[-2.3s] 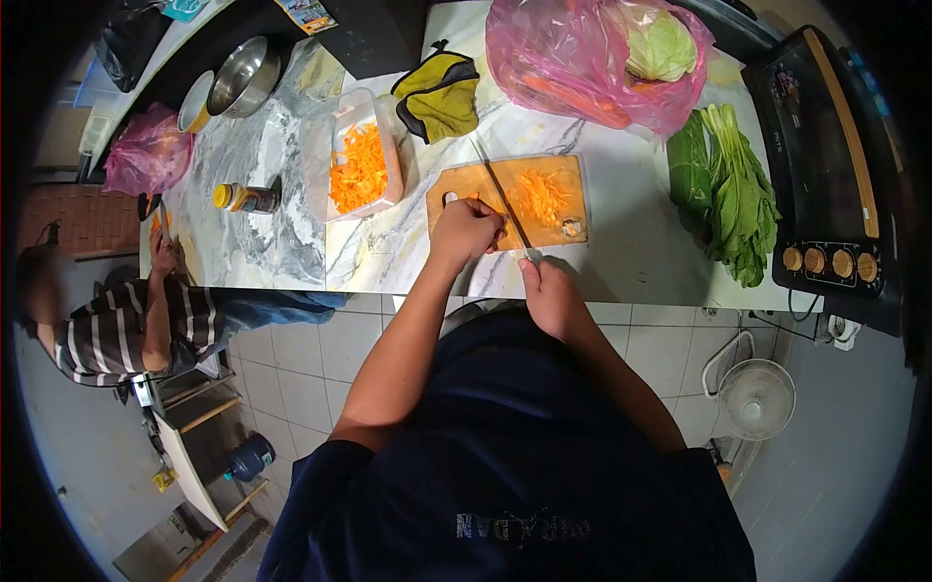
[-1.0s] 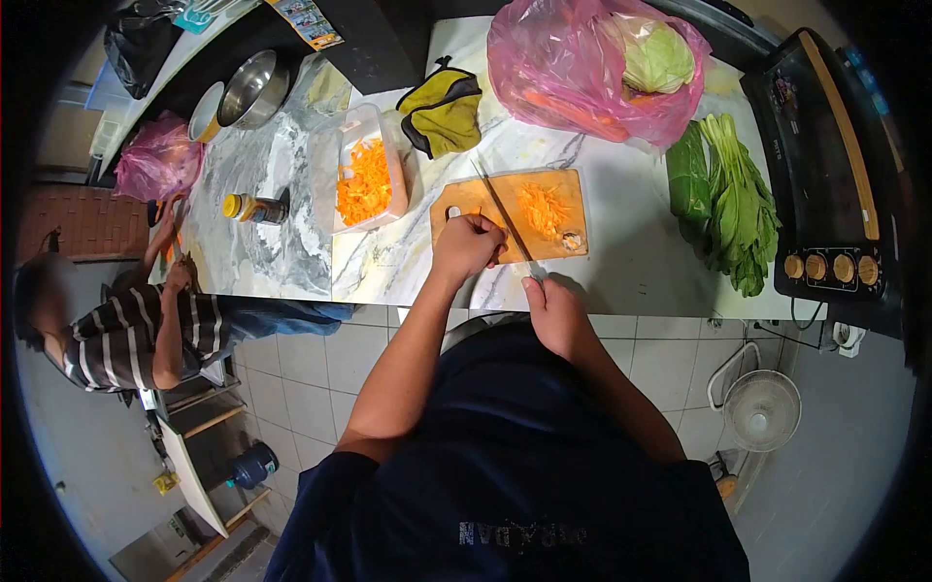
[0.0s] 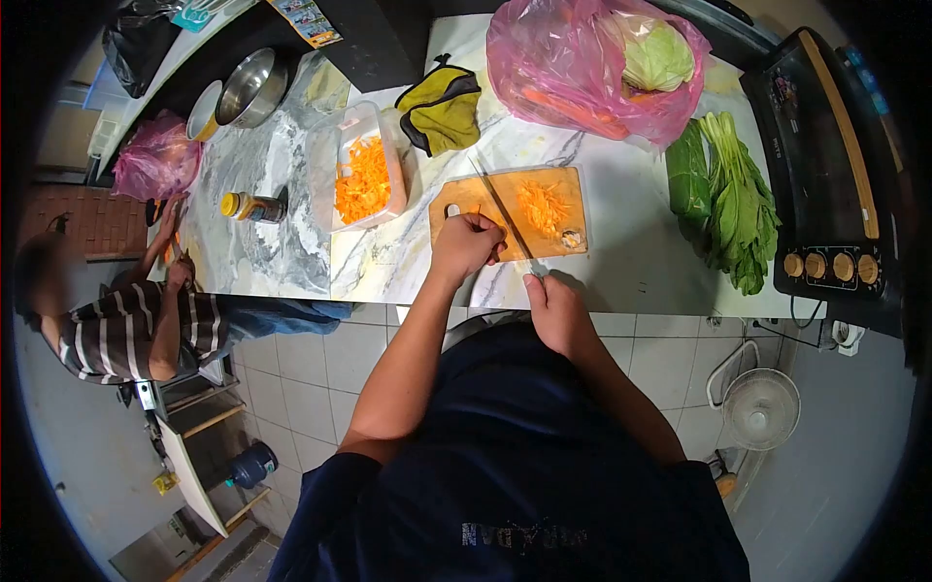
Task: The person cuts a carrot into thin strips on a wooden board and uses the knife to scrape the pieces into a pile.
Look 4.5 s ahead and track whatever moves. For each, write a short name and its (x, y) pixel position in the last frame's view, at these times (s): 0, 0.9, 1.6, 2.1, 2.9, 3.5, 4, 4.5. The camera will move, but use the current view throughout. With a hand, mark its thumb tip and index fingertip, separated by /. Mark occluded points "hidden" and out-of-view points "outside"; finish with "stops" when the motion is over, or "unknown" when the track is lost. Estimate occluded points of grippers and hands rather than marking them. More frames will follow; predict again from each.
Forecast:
kitchen knife: (508, 220) (509, 219) (520, 222) (525, 214) (537, 216) (534, 223) (523, 219) (523, 218)
left hand: (504, 233)/(500, 240) (501, 232)/(498, 240) (502, 233)/(500, 242) (474, 212)/(472, 216) (530, 248)/(527, 226) (540, 234)/(525, 198) (493, 224)/(482, 218) (503, 224)/(491, 217)
right hand: (529, 277)/(540, 294) (527, 277)/(540, 295) (537, 274)/(546, 291) (546, 269)/(551, 290) (562, 271)/(580, 284) (555, 275)/(574, 289) (546, 275)/(555, 294) (542, 271)/(549, 291)

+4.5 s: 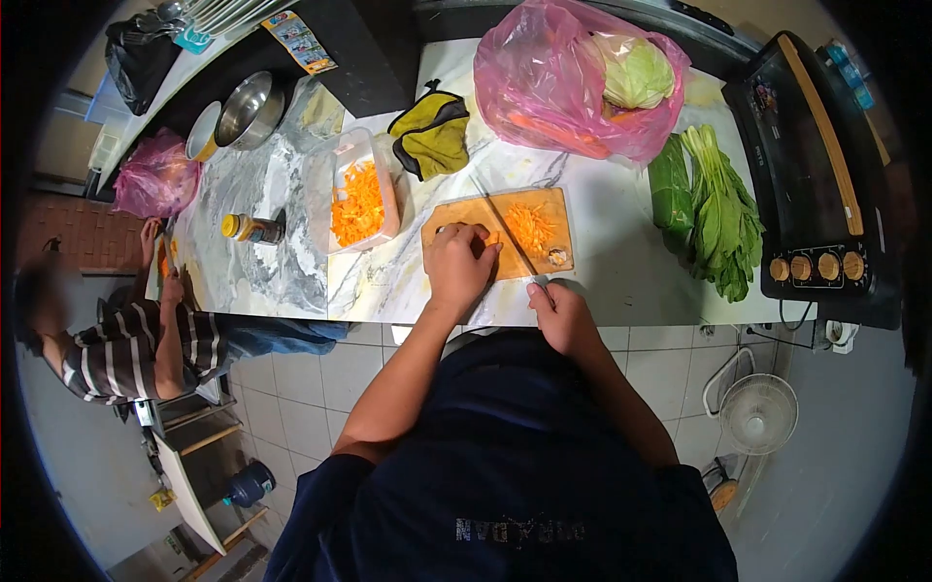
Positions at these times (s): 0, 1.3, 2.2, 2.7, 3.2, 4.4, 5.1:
kitchen knife: (511, 239) (529, 209) (502, 242) stops
left hand: (492, 245)/(480, 238) (482, 247)/(483, 237) (469, 253)/(488, 222) stops
right hand: (530, 289)/(538, 307) (561, 260)/(562, 285) (533, 268)/(551, 285) (526, 268)/(547, 284) (525, 270)/(546, 284) stops

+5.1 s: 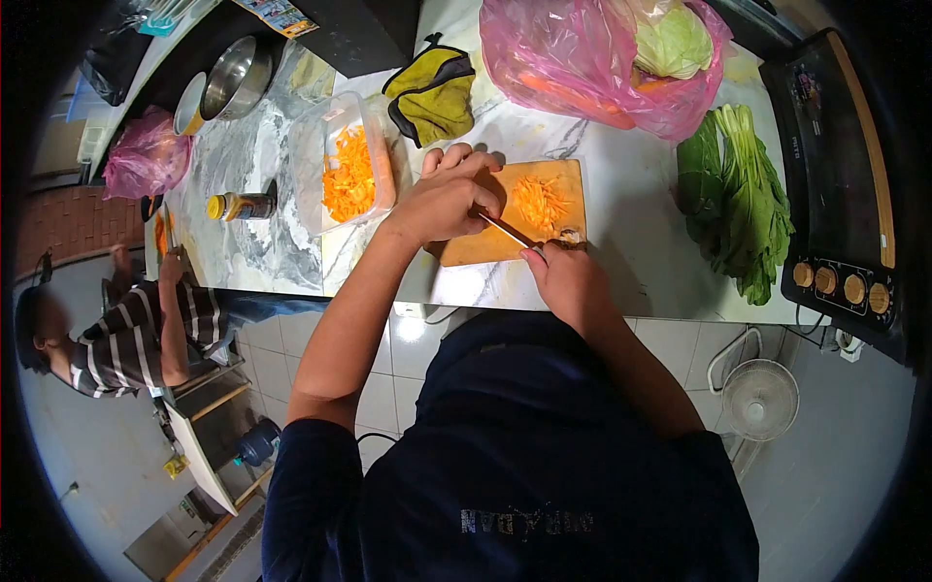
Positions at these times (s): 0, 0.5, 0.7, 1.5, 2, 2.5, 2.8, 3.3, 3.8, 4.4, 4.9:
kitchen knife: (502, 226) (496, 226) (493, 216) (497, 216) (511, 207) (518, 202) (524, 205) stops
left hand: (476, 227)/(489, 220) (474, 238)/(475, 206) (470, 246)/(454, 230) (472, 227)/(467, 222) (477, 216)/(478, 209) (480, 218)/(484, 210) (483, 215)/(488, 205) (484, 215)/(483, 204) (480, 218)/(474, 202) (488, 228)/(488, 214) (484, 232)/(493, 219)
right hand: (526, 254)/(547, 267) (525, 254)/(544, 266) (526, 254)/(548, 267) (535, 257)/(552, 272) (552, 255)/(565, 264) (561, 255)/(573, 264) (562, 254)/(575, 264) (564, 254)/(576, 267) (562, 250)/(573, 264) (563, 255)/(570, 272) (563, 259)/(563, 282)

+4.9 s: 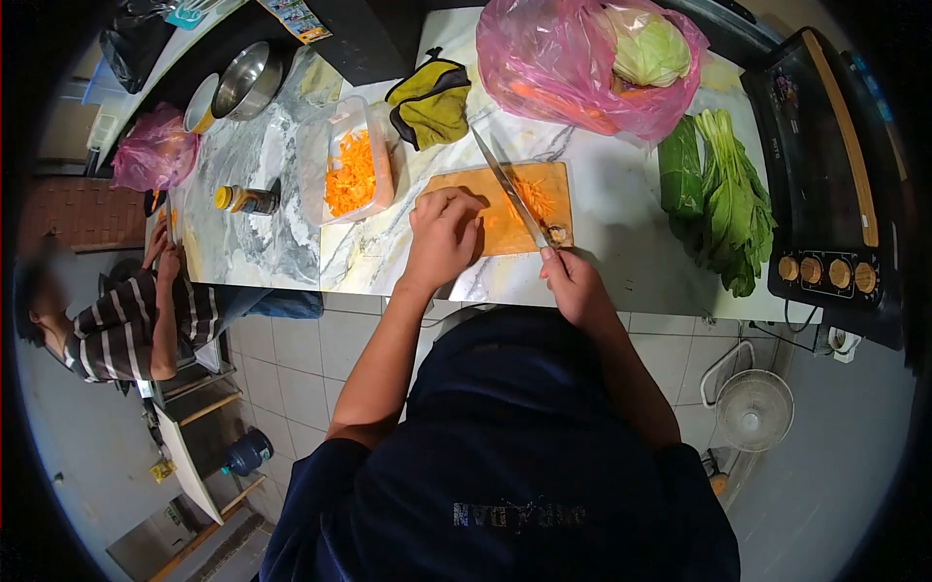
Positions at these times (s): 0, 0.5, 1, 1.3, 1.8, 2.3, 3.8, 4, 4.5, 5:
kitchen knife: (517, 199) (507, 215) (506, 209) (510, 211) (504, 212) (503, 209) (505, 218) stops
small carrot piece: (481, 217) (493, 225) stops
left hand: (476, 226)/(484, 214) (490, 226)/(482, 226) (491, 224)/(483, 231) (497, 218)/(486, 221) (494, 221)/(487, 225) stops
right hand: (550, 251)/(551, 275) (532, 271)/(538, 287) (530, 268)/(536, 283) (533, 268)/(539, 283) (525, 267)/(534, 281) (522, 264)/(531, 279) (526, 277)/(541, 289) stops

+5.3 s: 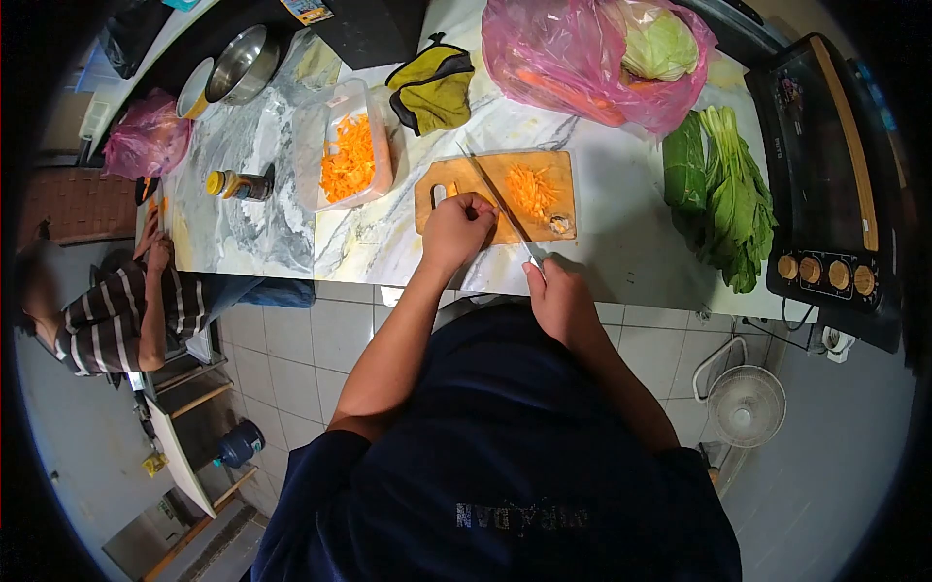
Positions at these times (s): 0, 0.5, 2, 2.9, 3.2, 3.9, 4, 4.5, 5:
kitchen knife: (504, 207) (504, 209) hidden (501, 207) (514, 205) (523, 200) (519, 198) (524, 204) (501, 211)
left hand: (494, 214)/(485, 218) (493, 212)/(484, 216) (491, 216)/(485, 219) (491, 216)/(487, 218) (491, 214)/(486, 219) (527, 233)/(515, 213) (530, 239)/(515, 207) (517, 209)/(495, 175) (451, 202)/(444, 190)

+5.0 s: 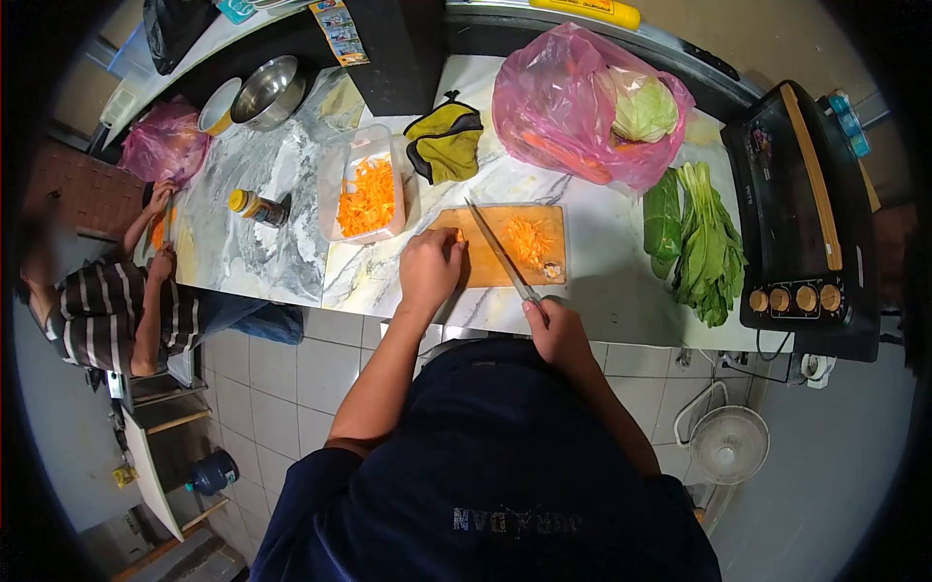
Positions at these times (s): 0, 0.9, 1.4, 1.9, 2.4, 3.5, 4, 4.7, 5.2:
small carrot slice: (459, 237) (480, 248) (489, 251) stops
left hand: (459, 246)/(454, 235) (479, 255)/(474, 247) (488, 252)/(482, 253) stops
right hand: (526, 305)/(538, 320) (527, 302)/(541, 318) (523, 303)/(536, 316) (518, 291)/(530, 305) (516, 291)/(528, 302) (515, 292)/(526, 300) (515, 298)/(527, 310) (512, 293)/(524, 302) (520, 294)/(531, 306)

